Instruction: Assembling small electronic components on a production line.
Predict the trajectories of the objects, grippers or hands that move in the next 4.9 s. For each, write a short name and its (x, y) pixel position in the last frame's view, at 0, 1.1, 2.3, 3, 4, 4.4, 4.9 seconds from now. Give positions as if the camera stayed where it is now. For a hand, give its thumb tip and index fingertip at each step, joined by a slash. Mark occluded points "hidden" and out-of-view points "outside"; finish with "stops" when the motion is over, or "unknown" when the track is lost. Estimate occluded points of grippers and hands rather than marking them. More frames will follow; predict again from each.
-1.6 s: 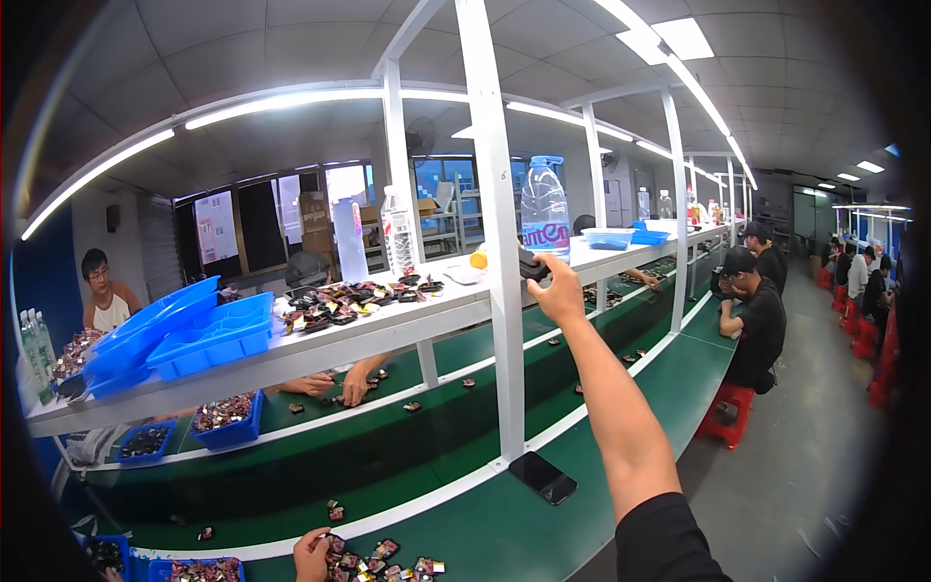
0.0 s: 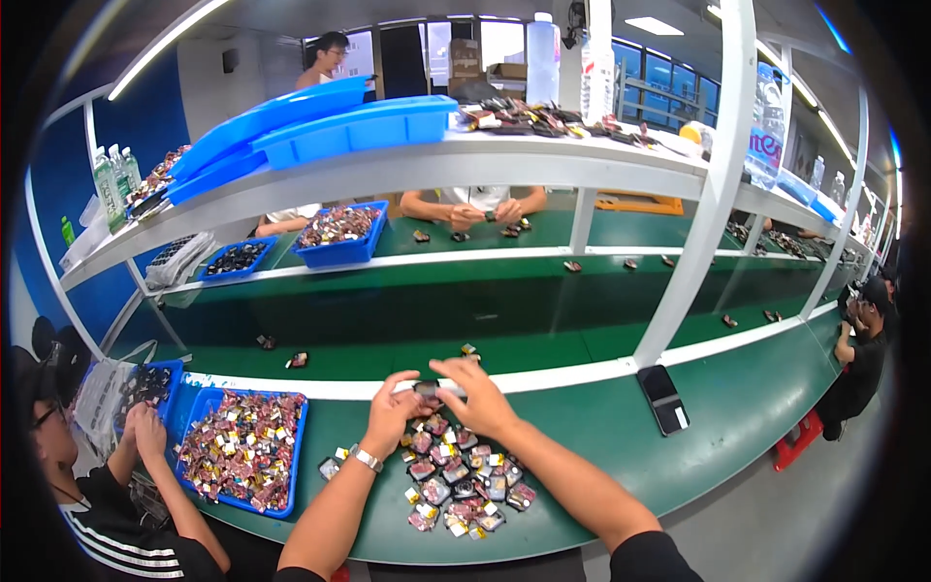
black casing with circuit board: (426, 391) hidden (433, 411) (437, 414) (428, 405) (427, 397) (414, 403)
left hand: (418, 395)/(419, 376) (423, 399)/(429, 386) (432, 425)/(440, 396) (433, 420)/(444, 400) (419, 412)/(421, 395) (415, 407)/(415, 390) (411, 405)/(415, 390)
right hand: (443, 393)/(436, 364) (436, 415)/(433, 407) (443, 418)/(441, 415) (443, 421)/(445, 416) (432, 420)/(432, 409) (431, 417)/(433, 411) (728, 225)/(735, 238)

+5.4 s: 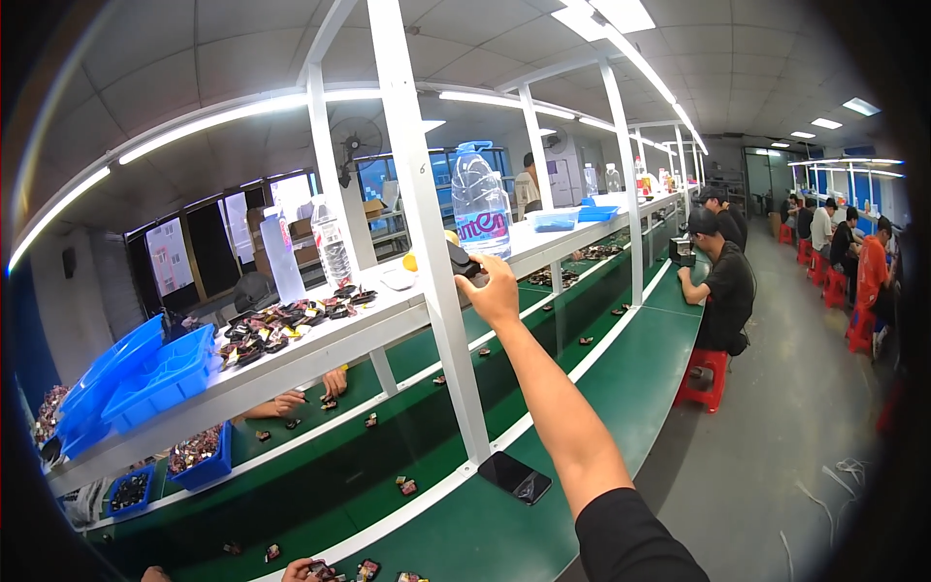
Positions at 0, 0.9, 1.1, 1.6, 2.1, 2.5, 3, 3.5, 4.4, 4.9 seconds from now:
right hand: (458, 278)/(471, 257) outside/(318, 570) (337, 577)/(325, 566) (336, 575)/(331, 571) (334, 577)/(326, 571) stops

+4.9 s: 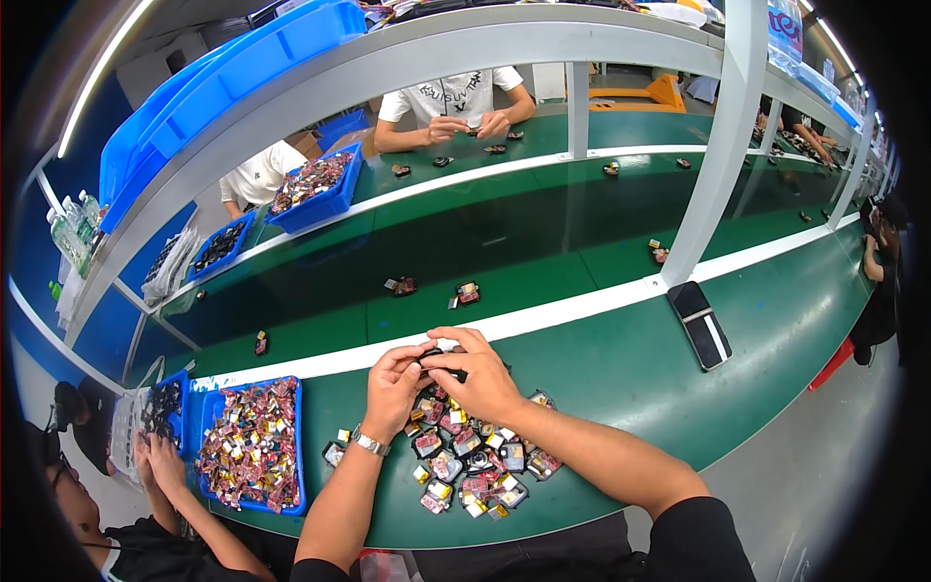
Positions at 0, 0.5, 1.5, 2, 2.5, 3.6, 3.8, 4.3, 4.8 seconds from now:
black casing with circuit board: (429, 358) (428, 359) (420, 361) (428, 358) (425, 362) (409, 353) (415, 351) (418, 359) (426, 357)
pink circuit module with battery: (659, 253) (659, 253) (659, 253) (659, 253) (659, 253) (659, 253) (684, 249) (725, 243) (541, 392)
left hand: (415, 365)/(420, 349) (414, 365)/(417, 349) (409, 368)/(407, 351) (413, 368)/(412, 350) (414, 368)/(412, 353) (397, 356)/(394, 337) (400, 355)/(397, 336) (404, 360)/(403, 347) (412, 359)/(416, 344)
right hand: (438, 374)/(428, 361) (437, 373)/(428, 363) (435, 379)/(426, 366) (434, 375)/(429, 361) (432, 377)/(425, 363) (501, 340)/(501, 323) (720, 241)/(726, 234) (713, 248)/(716, 237) (556, 337)/(560, 300)

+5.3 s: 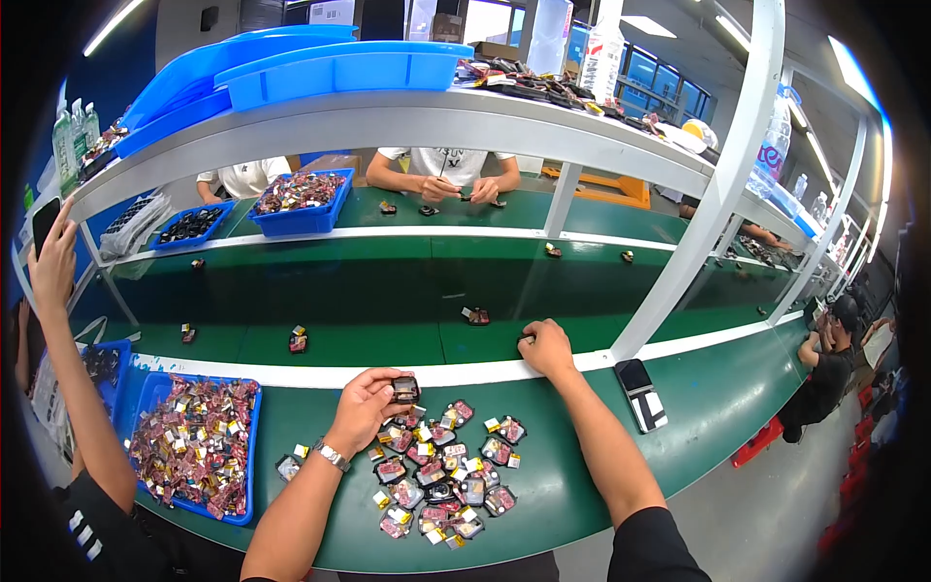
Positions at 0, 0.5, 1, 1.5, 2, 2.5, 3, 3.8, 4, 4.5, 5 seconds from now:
pink circuit module with battery: (527, 340) (473, 383) (491, 406) stops
pink circuit module with battery: (477, 316) (477, 316) (487, 347) (481, 358) (475, 370) (468, 383) stops
left hand: (392, 386)/(400, 374) (383, 391)/(390, 377) (391, 388)/(398, 373) (392, 391)/(398, 376) (398, 395)/(407, 388) (395, 398)/(401, 389) (387, 395)/(392, 384) (385, 399)/(382, 383) unknown
right hand: (524, 343)/(527, 333) (460, 388)/(470, 373) (484, 357)/(487, 338) (423, 403)/(420, 377) (417, 403)/(410, 395) (413, 409)/(411, 401) (405, 404)/(402, 393) (400, 409)/(398, 395) (402, 406)/(403, 394) (403, 406)/(398, 392) (408, 399)/(409, 390)

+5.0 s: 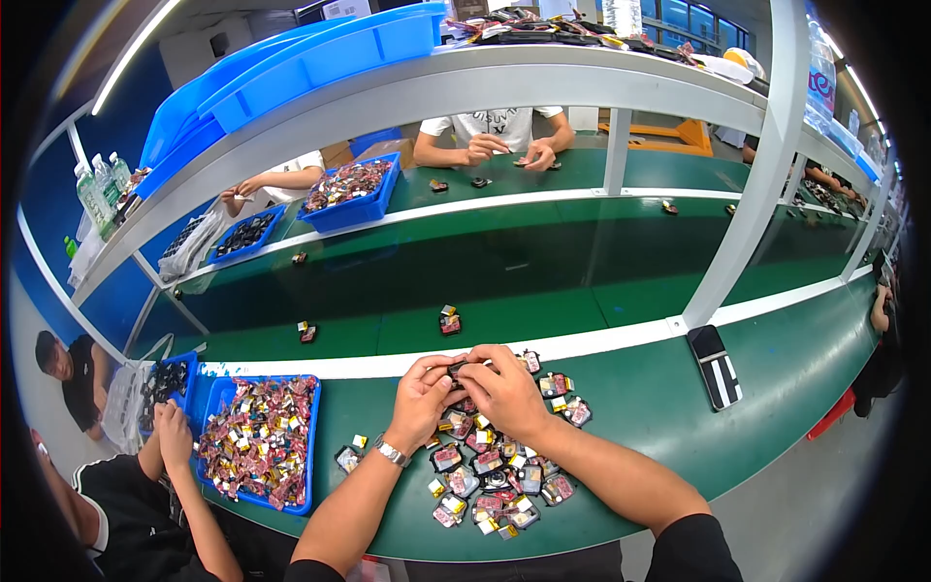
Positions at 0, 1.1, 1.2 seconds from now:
left hand: (450, 377)/(450, 360) (448, 383)/(453, 378) (448, 383)/(453, 379)

